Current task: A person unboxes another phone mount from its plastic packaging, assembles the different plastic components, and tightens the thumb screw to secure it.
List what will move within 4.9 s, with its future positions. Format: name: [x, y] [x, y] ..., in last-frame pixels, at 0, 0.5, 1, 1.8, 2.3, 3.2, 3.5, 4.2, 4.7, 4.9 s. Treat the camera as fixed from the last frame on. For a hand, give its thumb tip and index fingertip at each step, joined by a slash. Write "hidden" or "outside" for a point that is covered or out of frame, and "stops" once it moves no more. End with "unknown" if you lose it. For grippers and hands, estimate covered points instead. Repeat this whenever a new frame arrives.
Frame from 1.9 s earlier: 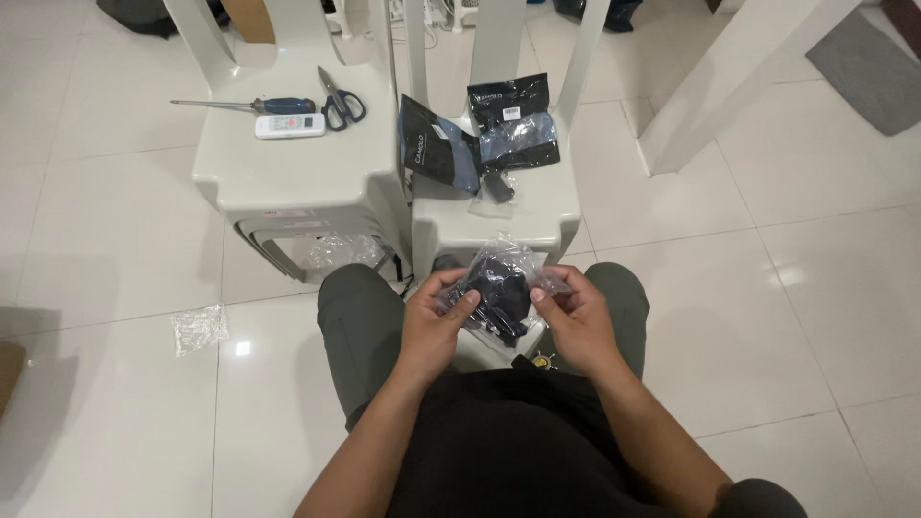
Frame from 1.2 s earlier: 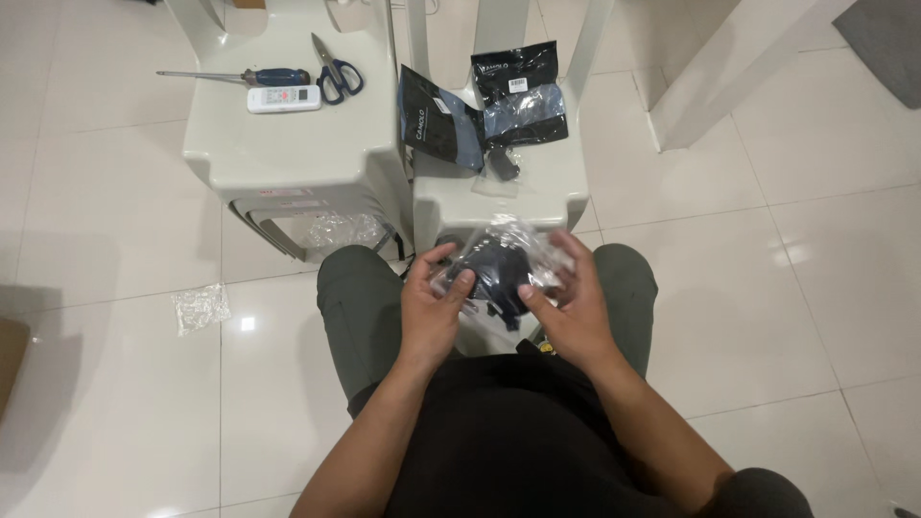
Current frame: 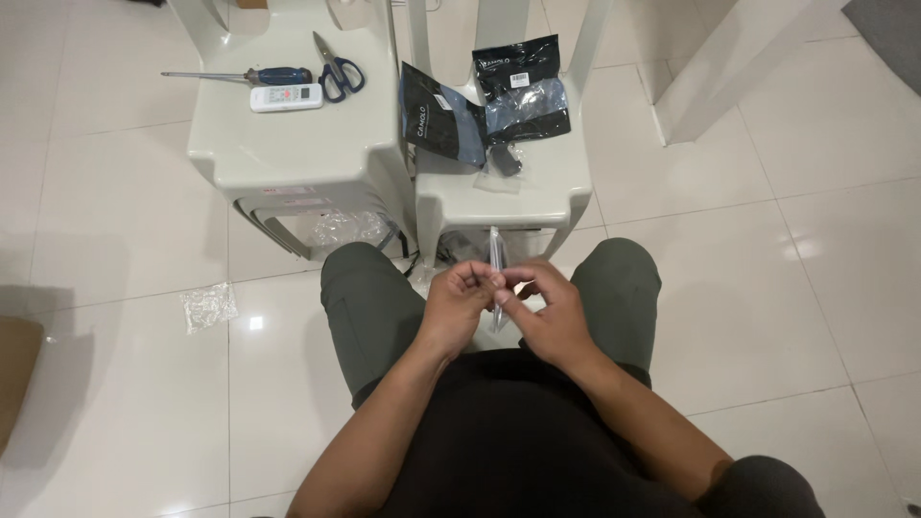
left hand: [502, 275]/[499, 274] [503, 288]/[502, 275] [504, 289]/[507, 272] [466, 275]/[477, 271] [484, 291]/[501, 264] [469, 258]/[484, 265] [460, 255]/[473, 267] [463, 263]/[481, 272] [456, 247]/[468, 258] [469, 247]/[468, 237]
right hand: [492, 291]/[500, 272] [496, 303]/[508, 278] [503, 289]/[512, 279] [542, 272]/[544, 271] [529, 284]/[531, 270] [505, 306]/[523, 253] [502, 304]/[518, 250] [498, 317]/[511, 256] [517, 283]/[515, 270] [519, 296]/[517, 241]

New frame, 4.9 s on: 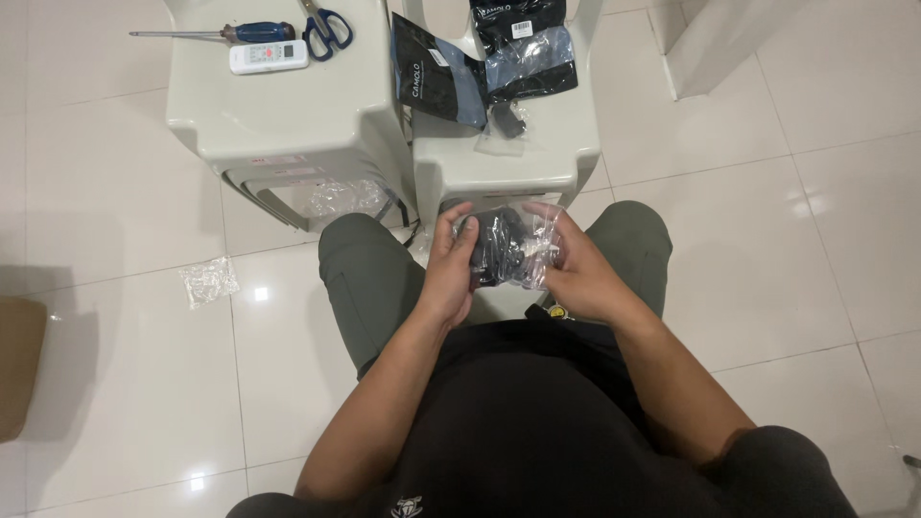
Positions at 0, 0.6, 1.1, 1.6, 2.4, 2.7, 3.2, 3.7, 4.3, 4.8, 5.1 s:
large clear zip bag: [512, 246] [511, 243] [496, 237] [495, 237] [492, 243] [491, 242] [497, 236] [491, 235] [487, 230] [497, 240] [503, 236]
black wrist strap mount: [497, 246] [501, 237] [480, 229] [481, 229] [480, 230] [480, 230] [481, 229] [481, 235] [477, 232] [488, 236] [497, 234]
small black mount adapter: hidden hidden hidden hidden hidden hidden [538, 256] [532, 265] [524, 241] hidden hidden
left hand: [471, 215]/[470, 204] [512, 238]/[473, 196] [479, 227]/[434, 184] [473, 243]/[448, 191] [446, 217]/[457, 195] [445, 219]/[460, 197] [448, 219]/[446, 195] [465, 232]/[458, 205] [451, 225]/[451, 204] [462, 224]/[460, 209] [472, 225]/[472, 199]
right hand: [526, 266]/[522, 207] [544, 222]/[512, 234] [513, 252]/[508, 241] [494, 256]/[497, 248] [486, 281]/[479, 257] [486, 288]/[476, 256] [499, 254]/[507, 234] [500, 261]/[504, 240] [541, 248]/[519, 228] [516, 243]/[515, 257] [520, 228]/[512, 250]

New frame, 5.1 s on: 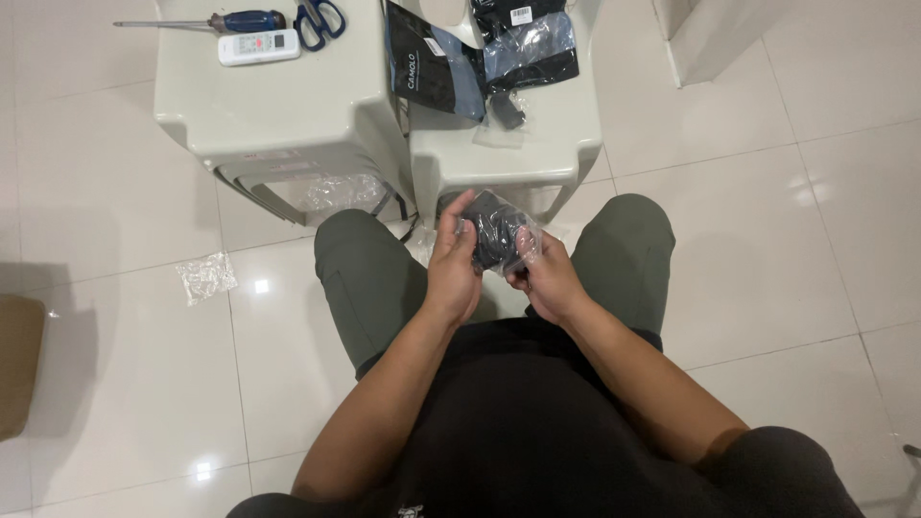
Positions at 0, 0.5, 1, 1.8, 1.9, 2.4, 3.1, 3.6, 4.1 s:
large clear zip bag: [499, 232] [497, 228] [491, 237] [501, 230] [498, 232] [476, 227] [459, 220] [467, 198] [468, 198]
black wrist strap mount: [494, 230] [493, 224] [489, 234] [502, 229] [502, 232] [509, 220] [535, 195] [567, 90] [531, 91]
left hand: [467, 222]/[467, 194] [466, 212]/[472, 202] [446, 215]/[462, 214] [442, 208]/[465, 211] [480, 213]/[473, 214] [433, 209]/[443, 212] [429, 213]/[426, 214] [437, 176]/[437, 177] [437, 180]/[434, 179]
right hand: [517, 223]/[509, 246] [491, 245]/[500, 241] [495, 262]/[492, 252] [527, 240]/[515, 243] [520, 240]/[510, 243] [532, 233]/[519, 232] [560, 207]/[540, 203] [579, 96]/[575, 96] [584, 83]/[584, 91]

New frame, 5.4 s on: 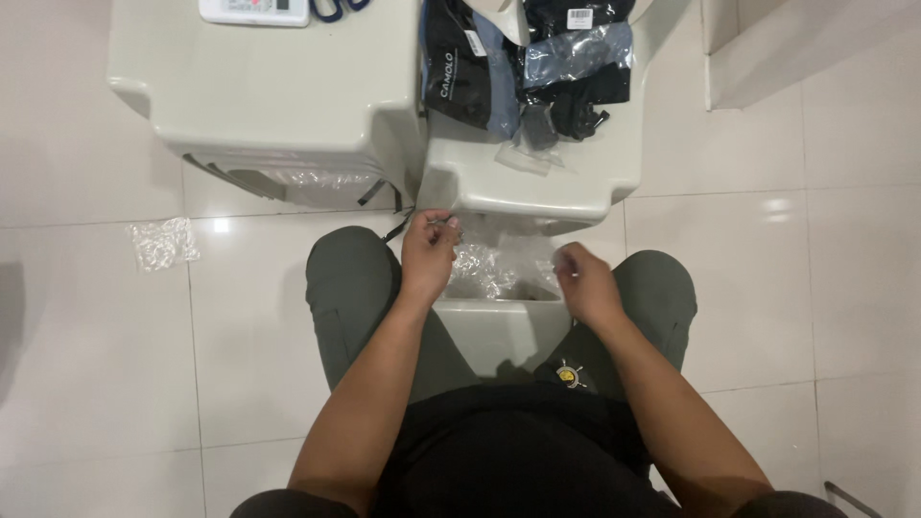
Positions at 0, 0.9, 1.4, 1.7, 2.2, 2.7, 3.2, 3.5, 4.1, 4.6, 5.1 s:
small clear plastic bag: [531, 141] [525, 140] [509, 269] [519, 307] [544, 305] [543, 298] [533, 300] [478, 255] [479, 259] hidden hidden
black phone clamp: [537, 128] [533, 133] [511, 283] [525, 332] [540, 327] [524, 298] [555, 312] [587, 293] [588, 293] [567, 315] [546, 294]
left hand: [454, 222]/[449, 216] [466, 231]/[462, 221] [506, 268]/[508, 275] [517, 302]/[516, 317] [540, 317]/[535, 322] [490, 278]/[504, 270] [487, 269]/[480, 274] [425, 251]/[411, 240] [479, 271]/[474, 253] [505, 258]/[520, 256] [525, 287]/[524, 259]
right hand: [562, 272]/[559, 259] [548, 167]/[550, 167] [512, 284]/[521, 242] [516, 321]/[525, 292] [559, 324]/[532, 303] [549, 332]/[551, 285] [572, 324]/[558, 296] [625, 292]/[589, 280] [621, 290]/[590, 286] [598, 308]/[575, 310] [562, 327]/[575, 273]

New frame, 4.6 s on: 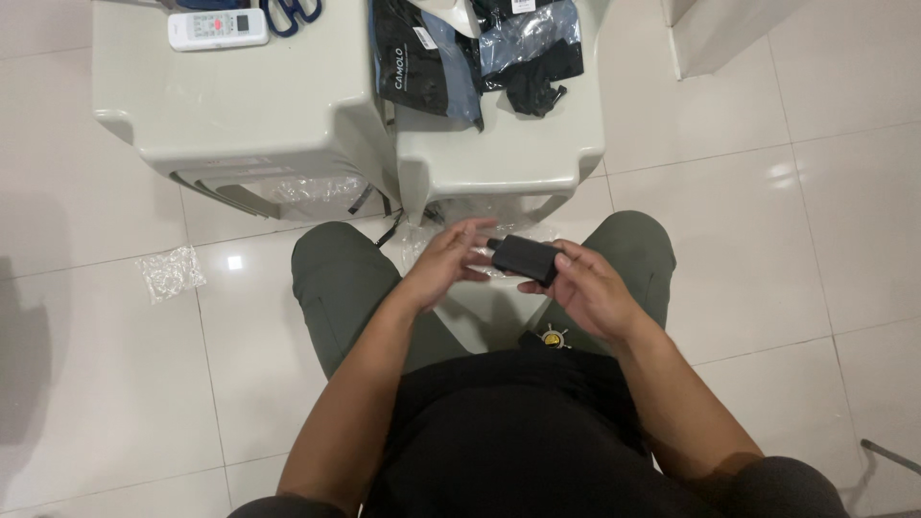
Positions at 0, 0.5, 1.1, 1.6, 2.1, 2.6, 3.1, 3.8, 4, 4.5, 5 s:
black wrist strap mount: [531, 92] [531, 92] [531, 92] [531, 92] [531, 92] [531, 92] [519, 90] outside [524, 44] [502, 97] [511, 6]
black phone clamp: [525, 259] [506, 244] [506, 246] [512, 264] [515, 241] [523, 142] [512, 127] [496, 104] stops
left hand: [470, 221]/[490, 222] [485, 240]/[486, 218] [469, 237]/[473, 222] [484, 245]/[480, 240] [484, 226]/[493, 210] [455, 203]/[453, 189] [452, 202]/[449, 192] [443, 204]/[445, 194] [442, 203]/[445, 194] [449, 209]/[447, 195] [445, 201]/[447, 194]
right hand: [558, 251]/[538, 258] [530, 278]/[539, 227] [537, 248]/[526, 246] [527, 268]/[525, 246] [538, 233]/[531, 228] [525, 136]/[535, 138] [545, 109]/[550, 97] outside/[589, 29] [570, 26]/[577, 18] [538, 127]/[544, 110] [567, 27]/[573, 9]

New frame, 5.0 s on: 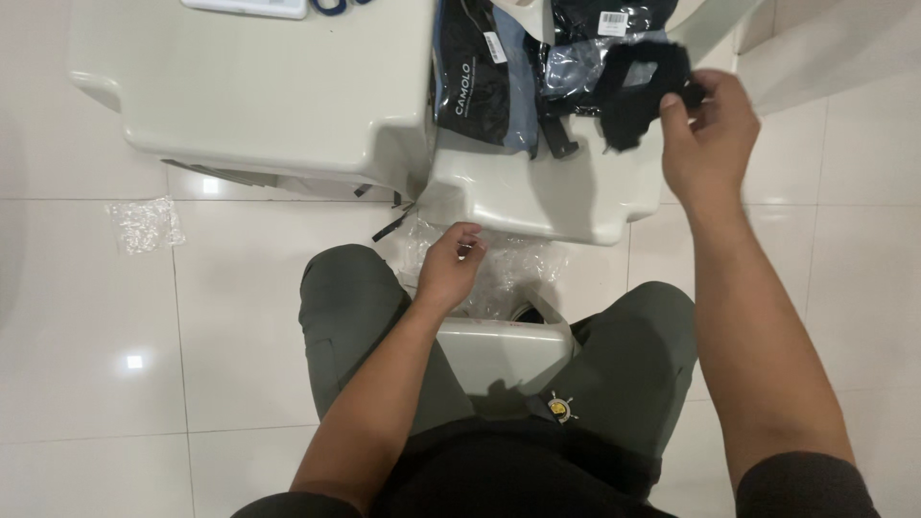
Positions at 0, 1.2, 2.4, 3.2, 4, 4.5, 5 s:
black wrist strap mount: [639, 91] [567, 131] [557, 171] stops
black phone clamp: [555, 132] hidden hidden [525, 215] [492, 212] [518, 306] [545, 502]
small black mount adapter: hidden [600, 121] [600, 121] [600, 121] [605, 123] [577, 302] [594, 470]
left hand: [481, 244]/[482, 233] [481, 247]/[479, 232] [481, 248]/[478, 232] [512, 244]/[495, 193] [507, 218]/[489, 217] [551, 341]/[530, 289] outside/[589, 489]
right hand: [675, 98]/[688, 78] [566, 157]/[565, 148] [570, 158]/[563, 149] [543, 222]/[528, 203] [601, 126]/[611, 121] [574, 319]/[574, 286] [593, 491]/[600, 472]

